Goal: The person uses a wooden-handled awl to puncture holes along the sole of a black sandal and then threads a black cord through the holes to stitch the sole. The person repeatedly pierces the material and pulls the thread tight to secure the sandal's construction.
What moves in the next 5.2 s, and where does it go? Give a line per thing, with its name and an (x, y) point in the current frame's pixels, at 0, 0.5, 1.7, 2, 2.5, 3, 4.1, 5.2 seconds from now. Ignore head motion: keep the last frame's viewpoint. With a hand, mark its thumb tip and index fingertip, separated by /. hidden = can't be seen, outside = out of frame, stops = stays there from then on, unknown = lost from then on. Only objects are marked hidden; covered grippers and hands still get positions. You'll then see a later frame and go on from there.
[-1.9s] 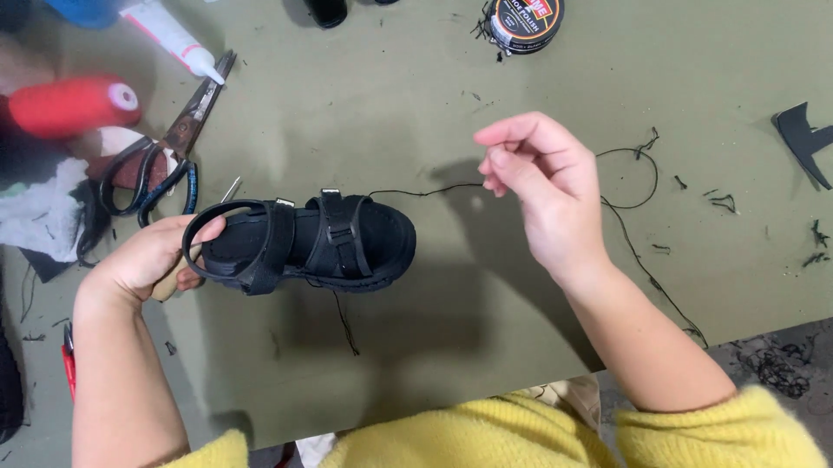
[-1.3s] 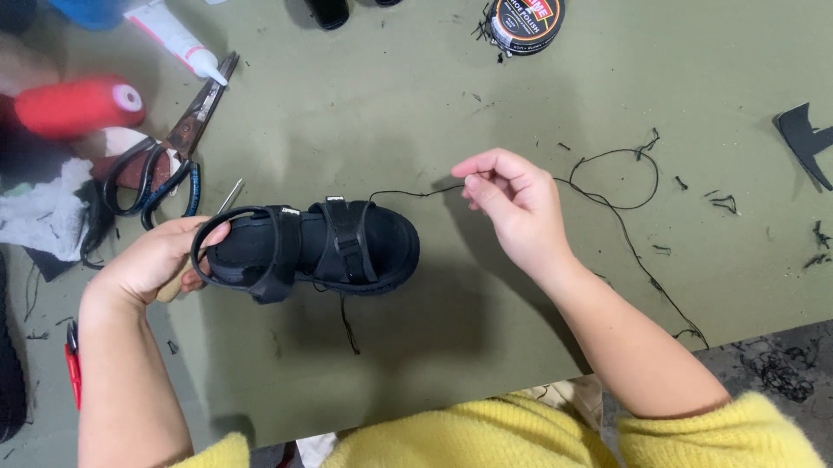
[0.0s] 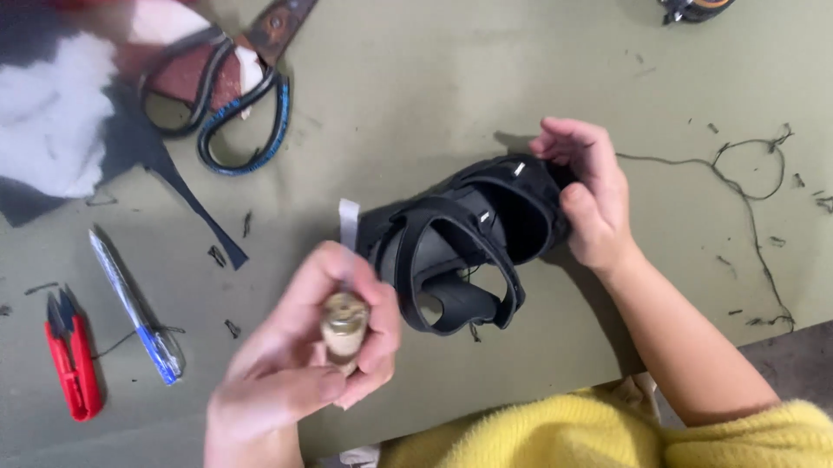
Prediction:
black sandal: (462, 234) (454, 246) (474, 220) (479, 211) (452, 221) (456, 214) (465, 209) (478, 198)
wooden-handled awl: (345, 312) (528, 354) (396, 178) (443, 178) (475, 264) (489, 241) (497, 230) (446, 270)
left hand: (346, 384)/(368, 318) (553, 379)/(516, 326) (405, 205)/(389, 189) (446, 229)/(430, 181) (454, 301)/(448, 306) (488, 245)/(470, 292) (496, 231)/(473, 268) (447, 291)/(422, 277)
right hand: (572, 189)/(550, 126) (583, 216)/(529, 152) (541, 239)/(573, 107) (539, 217)/(575, 101) (535, 224)/(576, 104) (538, 224)/(580, 106) (543, 223)/(585, 102) (624, 339)/(586, 269)

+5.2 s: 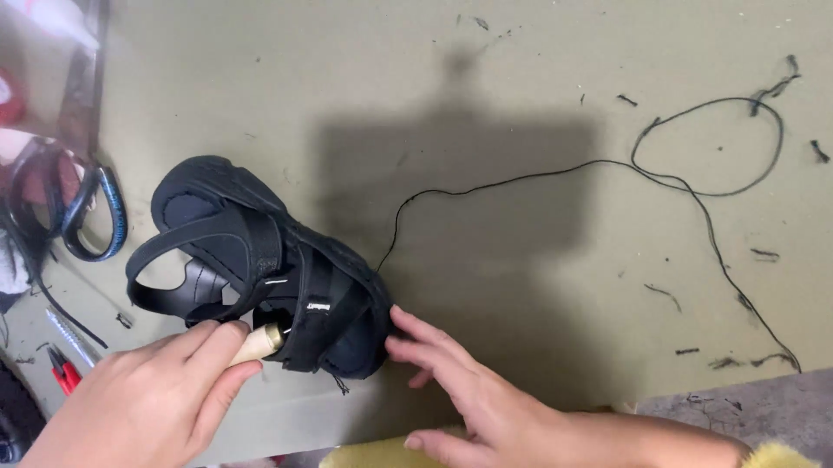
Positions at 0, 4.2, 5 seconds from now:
black sandal: (273, 273) (263, 260) (219, 308)
wooden-handled awl: (264, 341) (277, 352) (242, 350)
left hand: (250, 371)/(230, 355) (283, 367)/(277, 343) (256, 370)/(224, 357)
right hand: (413, 437)/(391, 348) (438, 362)/(389, 289) (315, 366)/(319, 307)

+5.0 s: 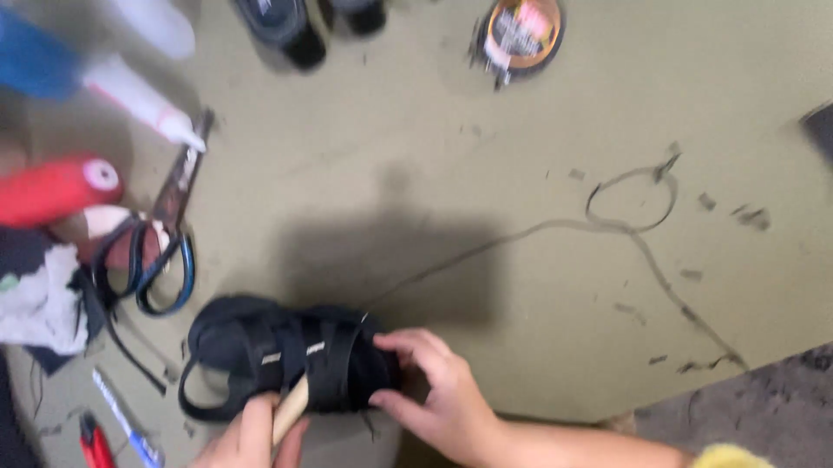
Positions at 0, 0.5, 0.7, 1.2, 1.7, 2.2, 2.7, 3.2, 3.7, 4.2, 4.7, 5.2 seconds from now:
black sandal: (289, 354) (289, 340) (286, 340) (288, 337) (276, 368) (277, 282) (264, 293) (260, 292) (258, 297) (262, 290) (264, 290) (272, 278)
wooden-handled awl: (295, 399) (312, 367) (319, 372) (318, 359) (321, 401) (307, 327) (297, 341) (289, 335) (286, 338) (289, 334) (295, 328) (302, 319)
long black thread: (592, 226) (592, 226) (592, 226) (592, 226) (592, 226) (592, 226) (589, 203) (450, 141) (515, 153) (448, 130) (374, 162) (575, 292)
left hand: (307, 417)/(280, 406) (324, 383)/(285, 396) (330, 390)/(294, 406) (328, 373)/(295, 387) (325, 405)/(339, 407) (314, 342)/(311, 316) (309, 356)/(298, 324) (295, 347)/(293, 325) (282, 354)/(307, 334) (294, 351)/(297, 327) (288, 338)/(310, 330) (293, 328)/(314, 315)
right hand: (375, 388)/(377, 339) (361, 349)/(355, 301) (360, 346)/(355, 298) (358, 345)/(352, 302) (365, 349)/(352, 323) (391, 294)/(396, 230) (393, 287)/(391, 281) (396, 206)/(402, 218) (423, 127)/(426, 143) (338, 163)/(350, 163) (294, 193)/(285, 178) (324, 256)/(317, 248)

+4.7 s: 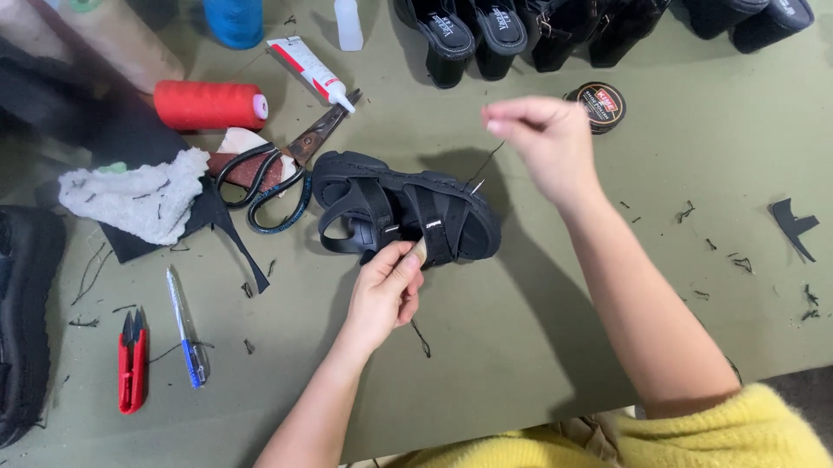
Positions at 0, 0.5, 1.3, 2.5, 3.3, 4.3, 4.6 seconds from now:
long black thread: (497, 148) (646, 266) (652, 270) (604, 230) (626, 239) stops
left hand: (416, 252)/(426, 258) (411, 253)/(424, 250) (410, 253)/(424, 249) (409, 251)/(422, 248) (410, 250)/(420, 252) (413, 260)/(434, 281) (428, 281)/(407, 282)
right hand: (487, 126)/(488, 112) (481, 184)/(481, 174) (483, 177)/(493, 163) (492, 188)/(488, 178) (470, 209)/(483, 186) (466, 202)/(469, 188) (464, 202)/(464, 188)

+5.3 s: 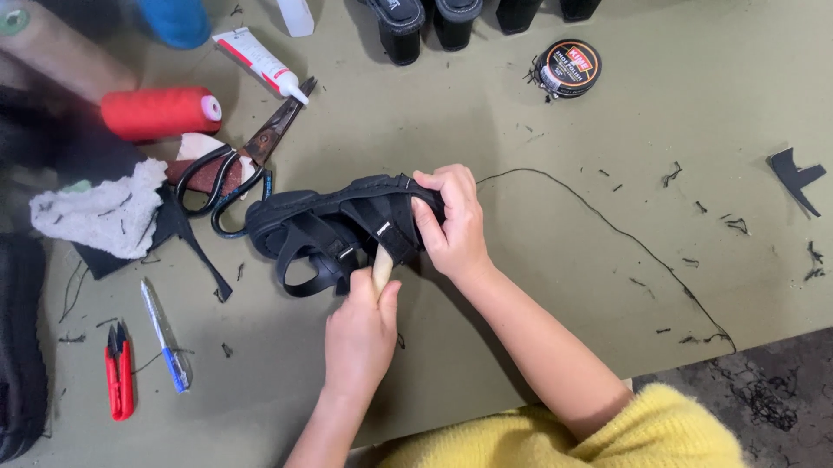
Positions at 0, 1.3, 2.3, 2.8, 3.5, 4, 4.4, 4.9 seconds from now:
wooden-handled awl: (383, 263) (382, 272) (384, 274) (374, 308) (365, 304) (361, 303) (369, 295) (360, 301)
left hand: (394, 288)/(377, 292) (388, 300)/(384, 307) (368, 294)/(392, 315) (370, 336)/(385, 353) (366, 332)/(380, 354) (365, 332)/(382, 350) (367, 320)/(387, 337) (354, 328)/(345, 319)
right hand: (418, 200)/(417, 185) (417, 206)/(414, 187) (415, 205)/(411, 186) (415, 201)/(408, 174) (421, 192)/(414, 166) (416, 191)/(408, 169) (412, 195)/(402, 171) (409, 197)/(395, 174)

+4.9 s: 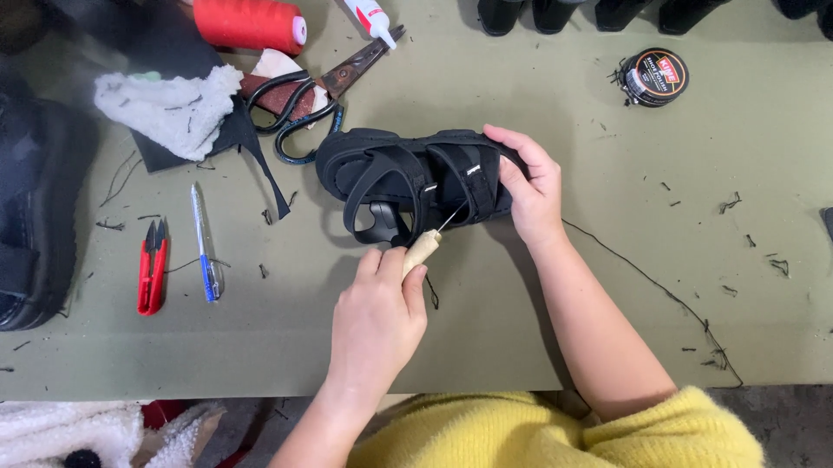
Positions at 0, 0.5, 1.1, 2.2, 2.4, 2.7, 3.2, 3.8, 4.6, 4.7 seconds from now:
wooden-handled awl: (426, 244) (417, 241) (429, 252) (445, 245) (444, 251) (430, 246) (440, 251) (431, 247) (408, 243) (399, 238)
left hand: (417, 268)/(403, 260) (418, 275)/(403, 265) (429, 282)/(412, 282) (444, 276)/(426, 275) (442, 283)/(424, 282) (431, 278)/(415, 283) (436, 280)/(421, 283) (431, 278)/(415, 285) (411, 273)/(393, 279) (399, 269)/(383, 275)
right hand: (497, 154)/(488, 129) (498, 157)/(485, 139) (486, 160)/(483, 146) (481, 155)/(483, 137) (479, 158)/(484, 136) (475, 160)/(483, 136) (482, 160)/(486, 142) (476, 162)/(483, 139) stops

